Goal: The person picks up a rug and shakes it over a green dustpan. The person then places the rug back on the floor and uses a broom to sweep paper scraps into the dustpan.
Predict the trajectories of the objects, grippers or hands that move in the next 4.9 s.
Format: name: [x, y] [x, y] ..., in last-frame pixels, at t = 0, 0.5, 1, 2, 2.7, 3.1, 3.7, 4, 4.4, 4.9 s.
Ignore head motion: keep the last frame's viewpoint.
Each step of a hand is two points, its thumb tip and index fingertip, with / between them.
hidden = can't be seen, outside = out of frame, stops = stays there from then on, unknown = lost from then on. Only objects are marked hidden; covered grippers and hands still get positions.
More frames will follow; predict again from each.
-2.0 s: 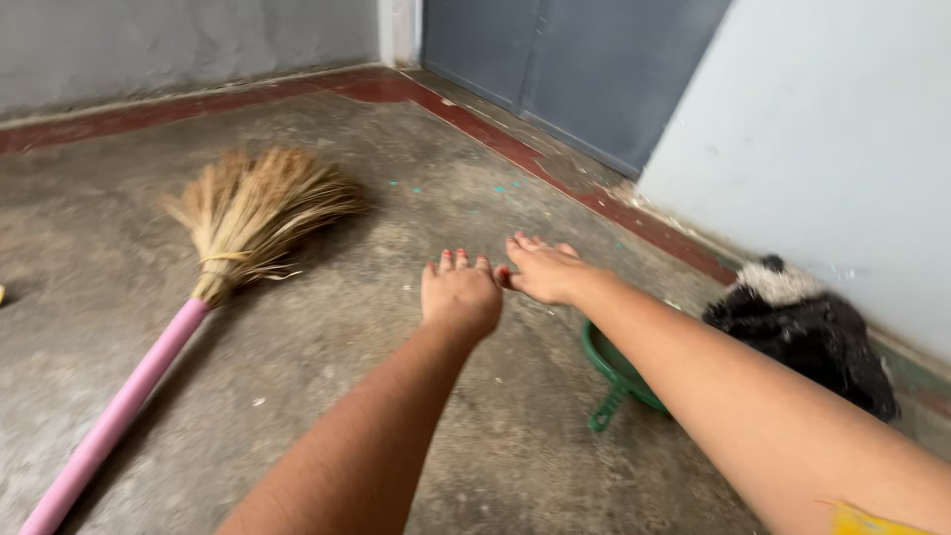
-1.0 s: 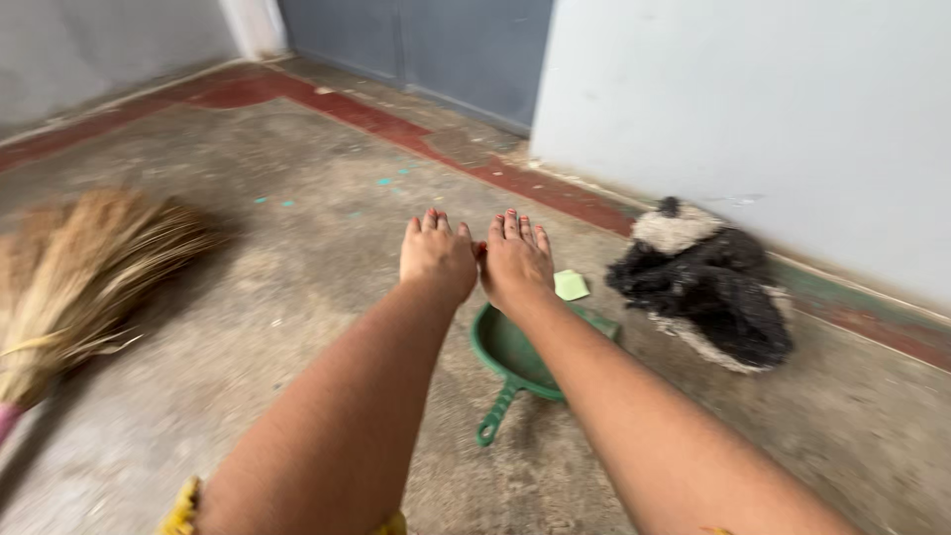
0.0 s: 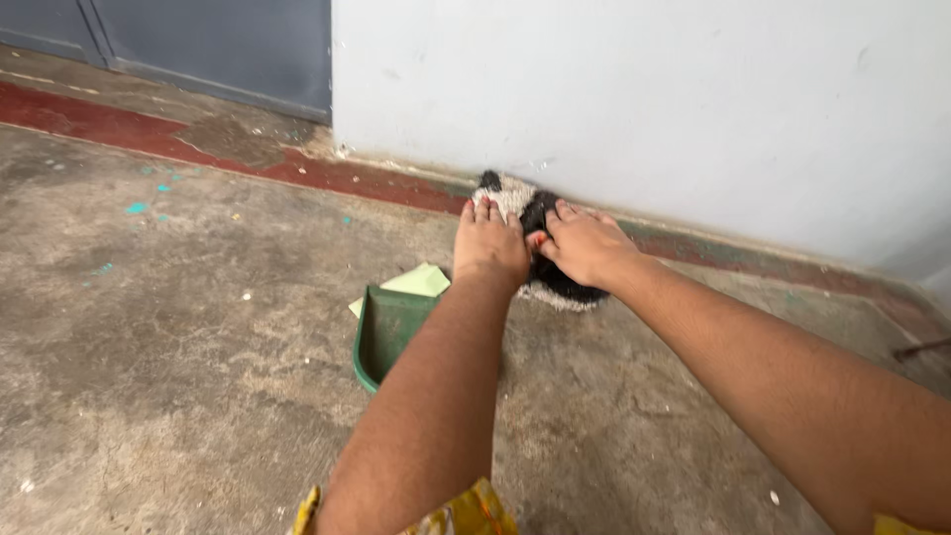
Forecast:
black shaggy rug with cream ends: [535, 230] [535, 230] [535, 230] [549, 161] [501, 210] [490, 211] [474, 76] [446, 145] [467, 238] [434, 134]
left hand: [538, 235]/[507, 209] [516, 236]/[517, 208] [537, 256]/[529, 238] [560, 85]/[586, 57] [445, 123]/[466, 71] [455, 187]/[444, 128] [352, 13]/outside [358, 84]/[334, 47] [383, 135]/[359, 101] [363, 96]/[354, 58]
right hand: [543, 241]/[553, 212] [538, 242]/[540, 216] [561, 267]/[568, 208] [565, 211]/[570, 151] [496, 140]/[509, 38] [519, 77]/[520, 60] outside [578, 60]/[599, 73] [591, 102]/[589, 74] [607, 71]/[598, 58]

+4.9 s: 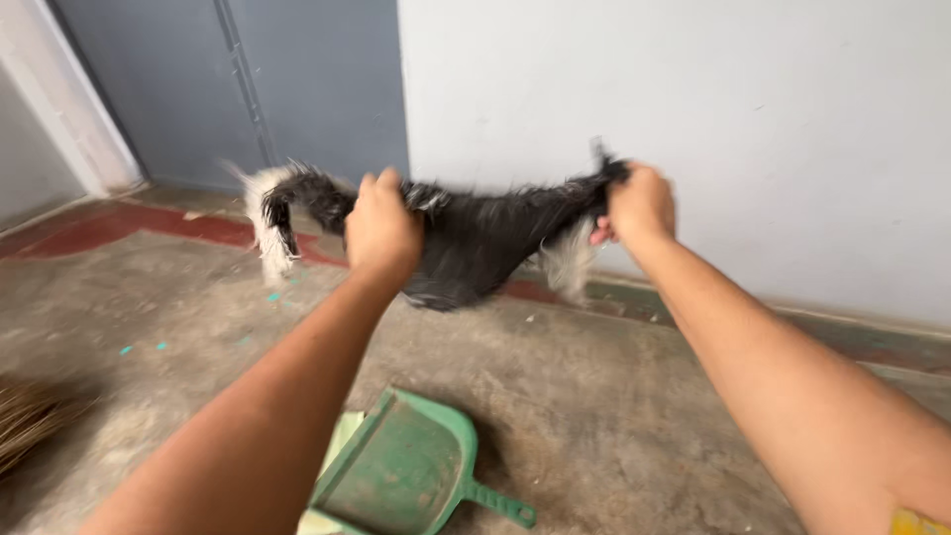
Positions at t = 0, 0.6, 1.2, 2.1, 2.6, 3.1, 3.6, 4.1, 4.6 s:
black shaggy rug with cream ends: [461, 238] [467, 284] [471, 245] [495, 183] [466, 187] [495, 226] [478, 255] [486, 237] [498, 178]
left hand: [402, 215]/[395, 189] [401, 238]/[385, 198] [382, 216]/[380, 188] [360, 145]/[352, 99] [361, 134]/[355, 82] [365, 172]/[360, 131] [368, 186]/[335, 156] [365, 181]/[346, 154] unknown
right hand: [613, 174]/[607, 163] [625, 177]/[614, 161] [641, 162]/[630, 147] [659, 87]/[654, 69] [676, 74]/[665, 64] [697, 56]/[700, 69] [655, 125]/[648, 135] [635, 127]/[615, 146] [718, 62]/[694, 82]

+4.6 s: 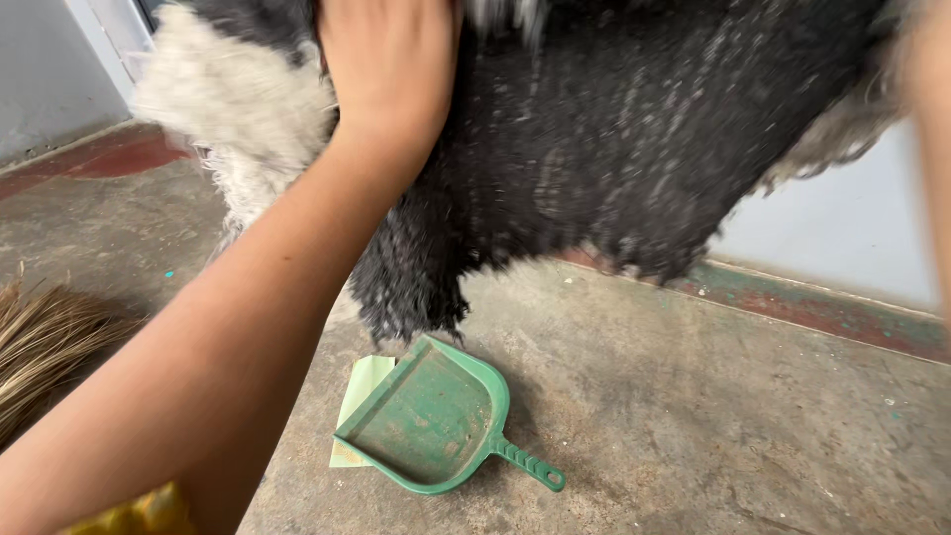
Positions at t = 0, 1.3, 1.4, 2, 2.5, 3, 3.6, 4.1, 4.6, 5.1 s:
black shaggy rug with cream ends: [550, 134] [349, 226] [286, 236] [178, 172] [280, 163] [332, 148] [237, 172] [218, 73] [248, 171] [244, 216]
right hand: outside/[802, 25] [528, 108]/[563, 47] [471, 144]/[490, 56] [412, 96]/[414, 77] [442, 57]/[420, 42] [469, 62]/[457, 50] [388, 146]/[415, 108] [365, 37]/[382, 18] [354, 208]/[348, 208] [324, 265]/[331, 243]

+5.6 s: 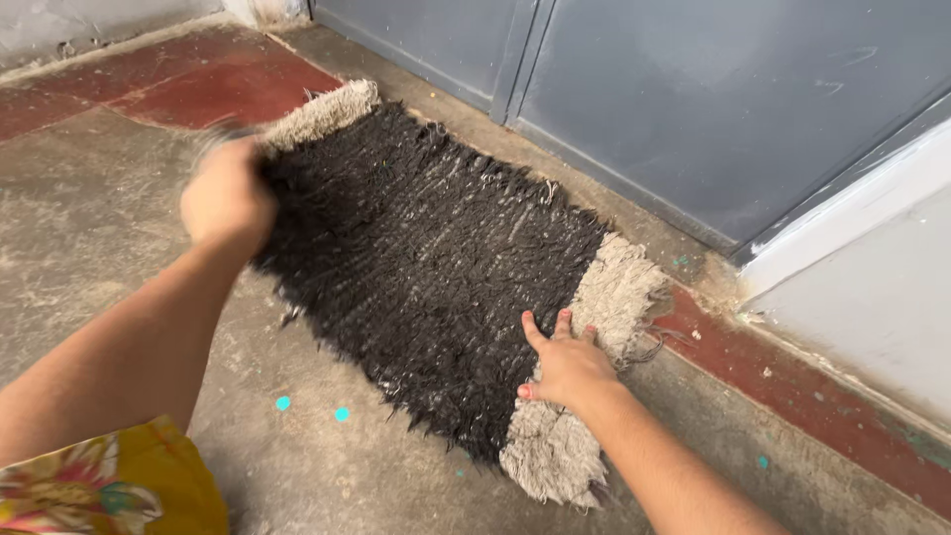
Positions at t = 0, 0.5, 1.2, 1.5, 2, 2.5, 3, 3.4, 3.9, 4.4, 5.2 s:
black shaggy rug with cream ends: [438, 275] [470, 302] [404, 273] stops
left hand: [263, 189]/[264, 154] [403, 242]/[427, 223] [335, 265]/[306, 225] [356, 288]/[338, 244] [349, 283]/[328, 244] [423, 319]/[411, 272] [424, 322]/[413, 278] [424, 320]/[413, 277] [418, 328]/[406, 286] [431, 318]/[420, 271] [663, 419]/[632, 355]
right hand: [521, 399]/[525, 313] [521, 400]/[527, 313] [525, 400]/[530, 316] [527, 396]/[529, 317] [491, 382]/[531, 316] [494, 382]/[533, 318] [501, 382]/[532, 331] [486, 422]/[493, 367] [574, 388]/[584, 337] [573, 376]/[584, 330] [750, 479]/[765, 419]

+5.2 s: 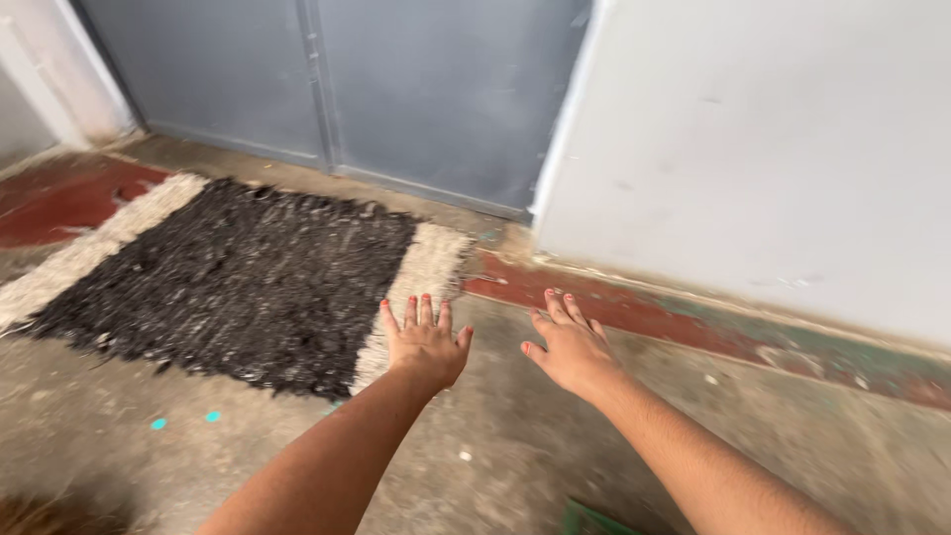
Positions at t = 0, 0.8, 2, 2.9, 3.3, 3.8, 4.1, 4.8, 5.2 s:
straw broom with pink handle: [52, 520] [52, 520] [52, 520] [52, 520] [52, 520] outside outside outside outside
left hand: [464, 329]/[443, 299] [606, 397]/[563, 358] outside outside outside outside outside outside outside
right hand: [523, 346]/[533, 310] [618, 389]/[620, 352] outside outside outside outside outside outside outside

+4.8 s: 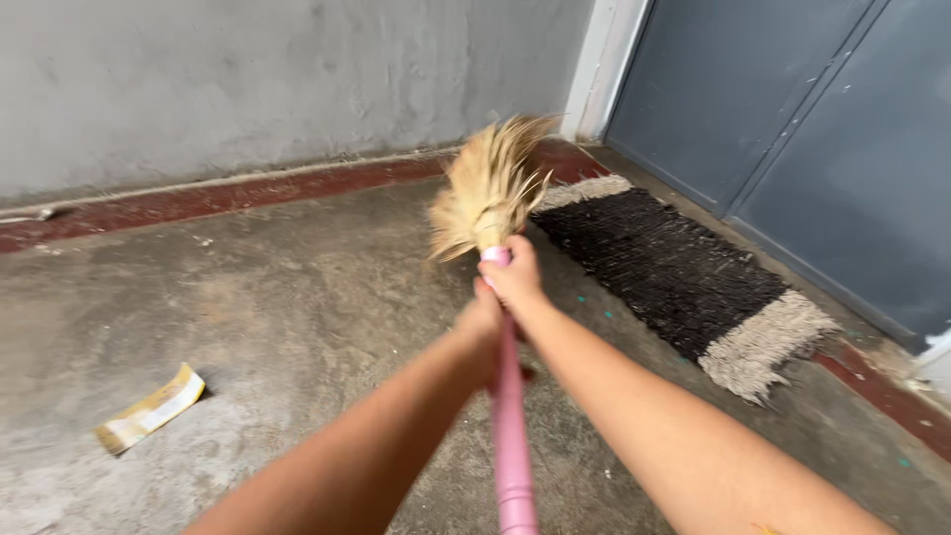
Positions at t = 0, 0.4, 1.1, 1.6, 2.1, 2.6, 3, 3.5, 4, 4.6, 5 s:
straw broom with pink handle: [493, 250] [549, 247] [515, 308] [336, 327] [485, 247] [417, 320] [235, 356] [417, 292] [201, 335] [263, 182] [367, 269]
left hand: [485, 276]/[506, 310] [576, 331]/[569, 340] [509, 398]/[509, 420] [370, 429]/[375, 457] [485, 362]/[480, 382] [425, 427]/[420, 456] [319, 448]/[331, 472] [424, 386]/[422, 403] [253, 428]/[272, 445] [313, 259]/[318, 273] [381, 305]/[374, 305]
right hand: [486, 258]/[498, 240] [538, 299]/[544, 291] [489, 348]/[504, 338] [328, 386]/[345, 358] [459, 307]/[476, 289] [396, 378]/[423, 338] [258, 421]/[264, 382] [396, 356]/[417, 332] [256, 405]/[263, 368] [285, 247]/[304, 234] [365, 282]/[375, 283]

